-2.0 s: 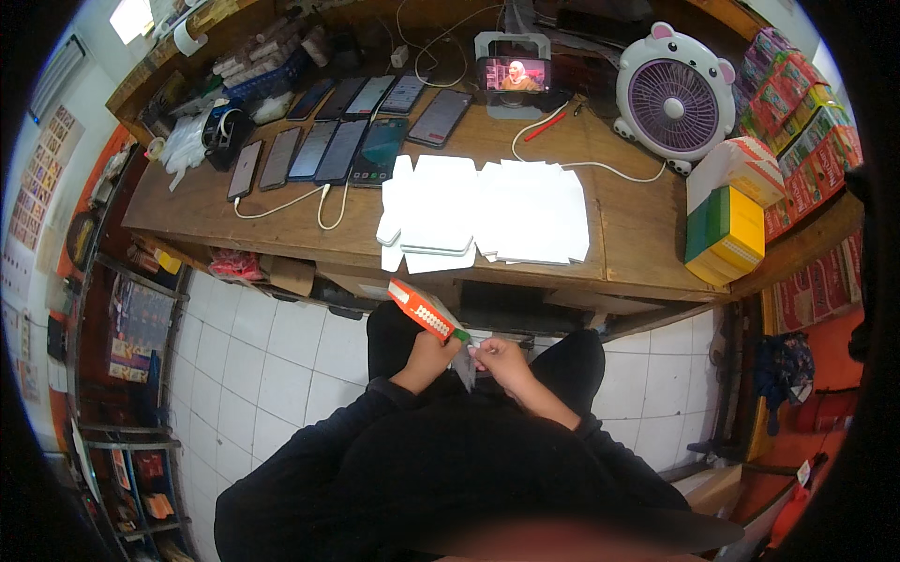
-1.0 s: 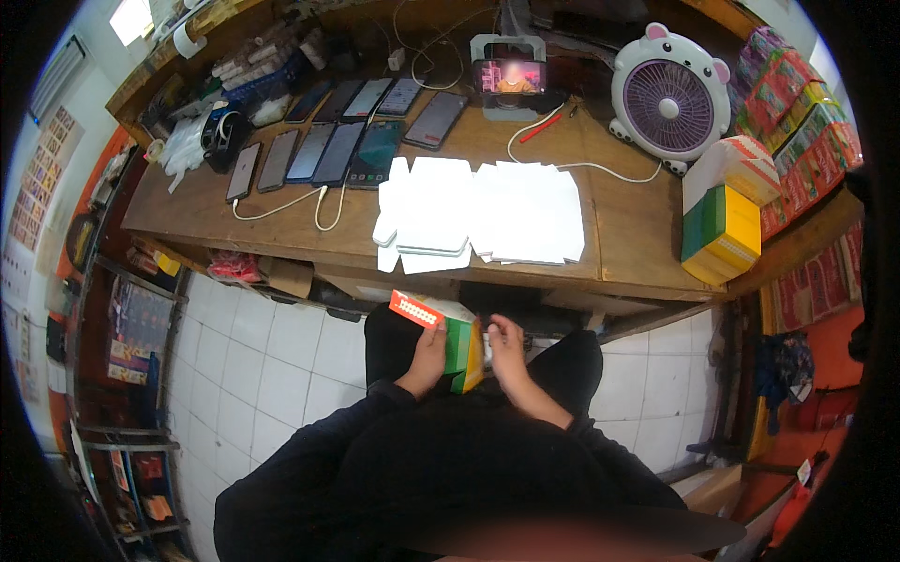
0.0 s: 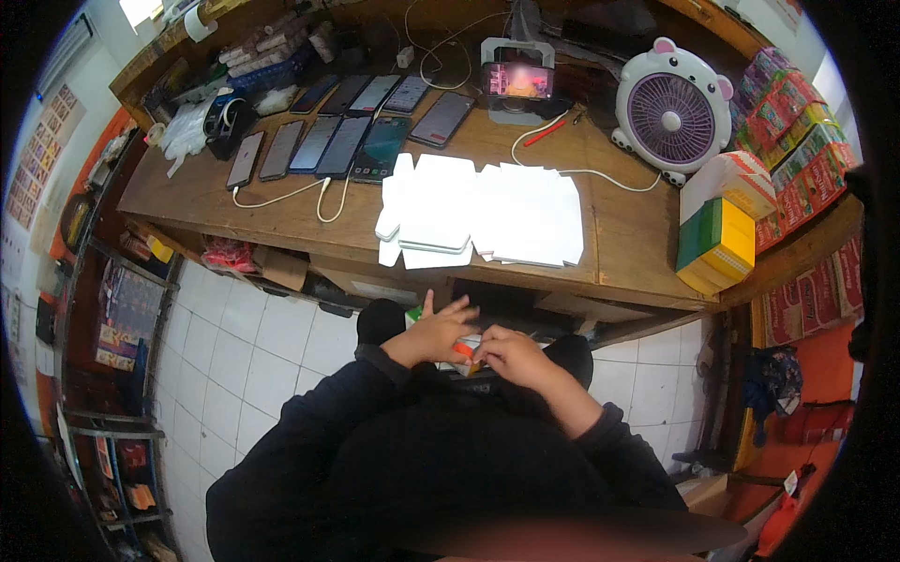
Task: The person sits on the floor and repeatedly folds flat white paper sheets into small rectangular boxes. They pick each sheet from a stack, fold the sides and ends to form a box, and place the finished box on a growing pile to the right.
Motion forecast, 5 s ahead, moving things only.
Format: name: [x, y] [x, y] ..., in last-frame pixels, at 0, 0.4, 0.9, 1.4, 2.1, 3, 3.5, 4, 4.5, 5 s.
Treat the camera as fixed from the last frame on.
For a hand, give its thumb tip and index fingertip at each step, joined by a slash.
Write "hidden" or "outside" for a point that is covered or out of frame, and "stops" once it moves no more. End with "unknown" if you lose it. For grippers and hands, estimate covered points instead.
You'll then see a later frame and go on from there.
printed paper food box: [457, 351] [468, 355] [475, 362] [489, 329] [486, 350] [467, 335] [473, 342] [479, 341] [483, 336] [487, 355]
left hand: [464, 357]/[467, 334] [461, 356]/[459, 349] [473, 373]/[468, 367] [489, 354]/[488, 349] [475, 305]/[475, 298] [438, 301]/[451, 312] [451, 321]/[451, 325] [466, 335]/[463, 338] [471, 344]/[476, 353] [481, 386]/[472, 379]
right hand: [488, 356]/[483, 356] [492, 364]/[488, 362] [486, 371]/[484, 371] [489, 332]/[493, 326] [494, 309]/[499, 307] [490, 317]/[492, 307] [498, 343]/[493, 328] [485, 347]/[488, 341] [483, 357]/[484, 353] [495, 341]/[507, 315]

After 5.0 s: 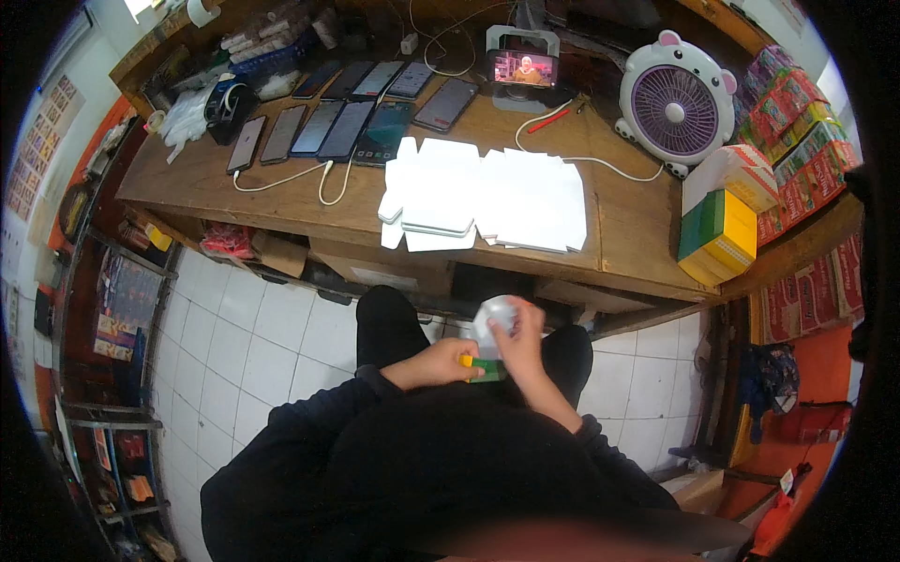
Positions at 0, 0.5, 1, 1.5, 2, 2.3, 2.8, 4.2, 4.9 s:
printed paper food box: [488, 341] [493, 312] [494, 279] [510, 223] [523, 269] [705, 276] [725, 208] stops
printed paper food box: [484, 191] [484, 191] [484, 191] [484, 191] [484, 191] [484, 191] [484, 191] [491, 119] [493, 334]
left hand: [482, 373]/[472, 365] [461, 218]/[479, 212] [494, 191]/[482, 207] [488, 197]/[483, 180] [509, 219]/[516, 214] [525, 247]/[513, 196] [452, 281]/[459, 253] [399, 282]/[398, 254] [464, 320]/[465, 322]
right hand: [496, 328]/[508, 302] [538, 248]/[532, 222] [524, 213]/[516, 218] [532, 215]/[558, 174] [559, 313]/[555, 245] [680, 308]/[694, 287] [725, 209]/[749, 202] [509, 154]/[503, 127] [489, 334]/[487, 328]

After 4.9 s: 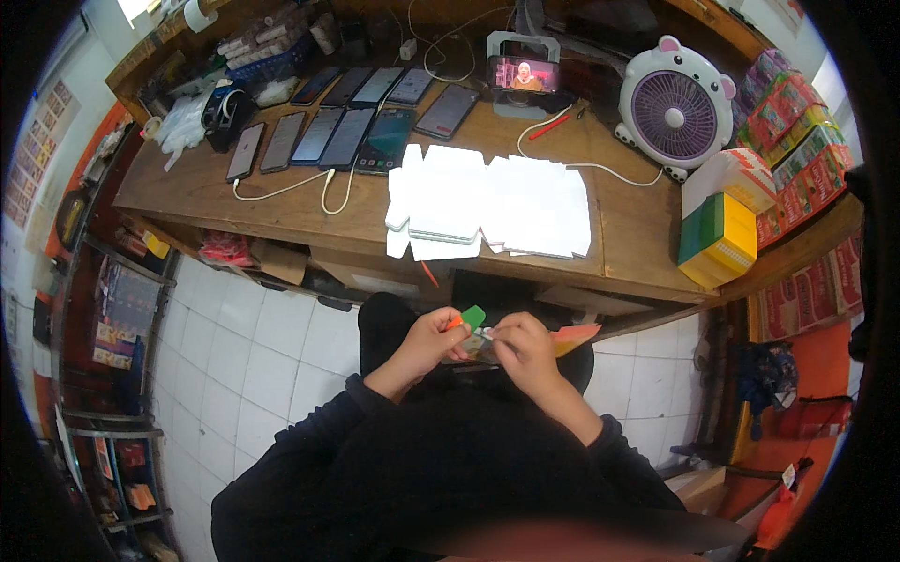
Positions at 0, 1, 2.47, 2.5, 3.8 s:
printed paper food box: [499, 341] [478, 353] [455, 329] [455, 329] [438, 325]
left hand: [470, 327]/[471, 330] [470, 368]/[476, 361] [451, 318]/[452, 316] [451, 318]/[452, 315] [452, 331]/[449, 329]
right hand: [495, 342]/[493, 336] [474, 361]/[473, 356] [463, 328]/[468, 333] [461, 329]/[466, 334] [482, 333]/[488, 333]

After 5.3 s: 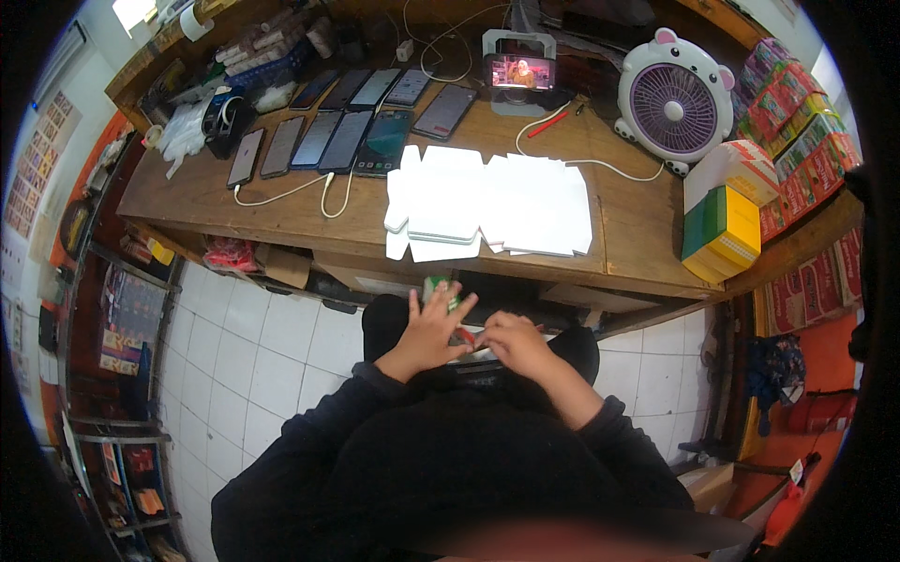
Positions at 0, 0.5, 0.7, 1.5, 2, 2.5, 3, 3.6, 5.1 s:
printed paper food box: [461, 334] [477, 339] [478, 342] [497, 321] [485, 339] [473, 338] [472, 316] [472, 323] [489, 339]
left hand: [465, 342]/[465, 306] [469, 349]/[462, 341] [476, 356]/[469, 348] [500, 351]/[503, 341] [472, 293]/[478, 293] [476, 303]/[477, 298] [488, 316]/[495, 306] [435, 296]/[446, 305] [491, 361]/[488, 358]
right hand: [491, 342]/[485, 338] [497, 358]/[494, 355] [493, 365]/[492, 364] [503, 323]/[507, 315] [508, 305]/[508, 297] [489, 312]/[493, 311] [491, 314]/[493, 316] [503, 315]/[500, 306] [492, 353]/[493, 340]

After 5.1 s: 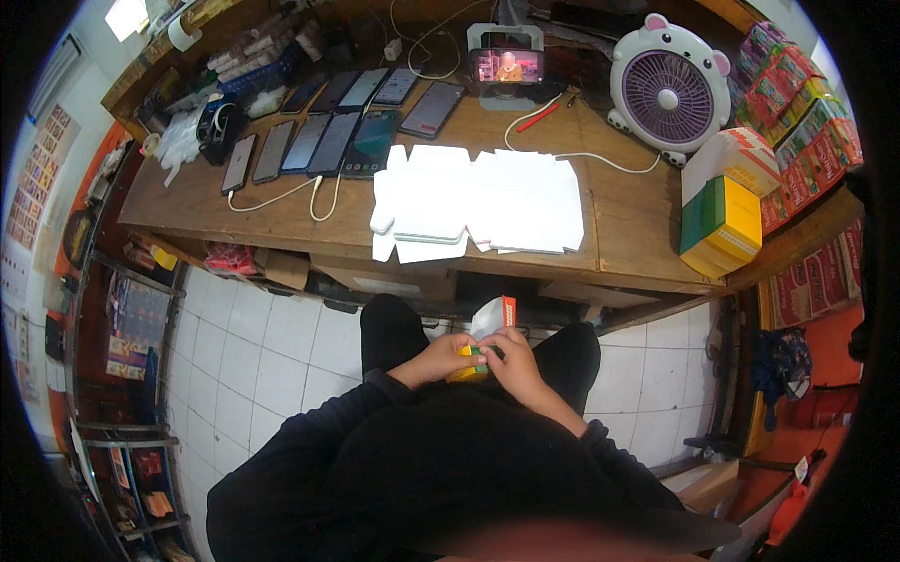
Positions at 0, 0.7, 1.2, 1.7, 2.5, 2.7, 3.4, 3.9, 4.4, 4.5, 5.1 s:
printed paper food box: [482, 339] [506, 347] [501, 321] [503, 279] [504, 291] [515, 317] [744, 191] [728, 189] [725, 197] stops
printed paper food box: [478, 198] [478, 198] [478, 198] [478, 198] [478, 198] [478, 198] [478, 198] [478, 198] [477, 198] [477, 199] [475, 166]
left hand: [485, 360]/[482, 358] [492, 300]/[502, 291] [501, 238]/[502, 246] [486, 235]/[478, 259] [484, 264]/[495, 250] [499, 275]/[513, 259] [480, 302]/[485, 271] [468, 320]/[477, 299] [453, 327]/[462, 306] [445, 329]/[453, 308] [439, 320]/[438, 294]
right hand: [485, 352]/[486, 340] [553, 320]/[543, 292] [539, 250]/[525, 272] [534, 267]/[535, 247] [551, 319]/[576, 255] [533, 363]/[521, 297] [744, 215]/[776, 208] [718, 208]/[757, 199] [432, 241]/[416, 216] [438, 240]/[421, 221] [476, 192]/[456, 163]

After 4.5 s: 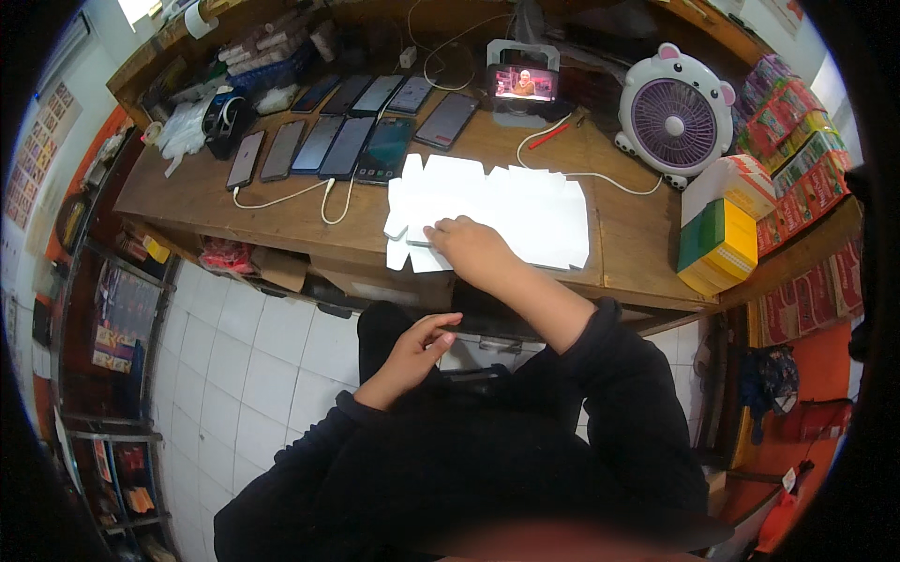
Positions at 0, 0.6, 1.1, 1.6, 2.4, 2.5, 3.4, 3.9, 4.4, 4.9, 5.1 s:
printed paper food box: [488, 212] [500, 181] [517, 367] [503, 344] [501, 352] [497, 347] [483, 354] [469, 339] [465, 330] [444, 324] [437, 338]
left hand: [453, 337]/[461, 317] [449, 329]/[448, 303] [469, 342]/[468, 339] [460, 368]/[473, 355] [457, 372]/[468, 363] [457, 369]/[469, 361] [451, 355]/[450, 348] [455, 329]/[459, 323] [461, 330]/[465, 325] [409, 313]/[420, 309] [434, 330]/[436, 333]
right hand: [449, 250]/[433, 231] [501, 206]/[487, 178] [507, 342]/[506, 333] [479, 370]/[478, 368] [473, 369]/[471, 366] [474, 368]/[471, 365] [491, 334]/[500, 311] [480, 338]/[485, 336] [464, 340]/[471, 344] [466, 354]/[463, 337] [482, 358]/[467, 346]

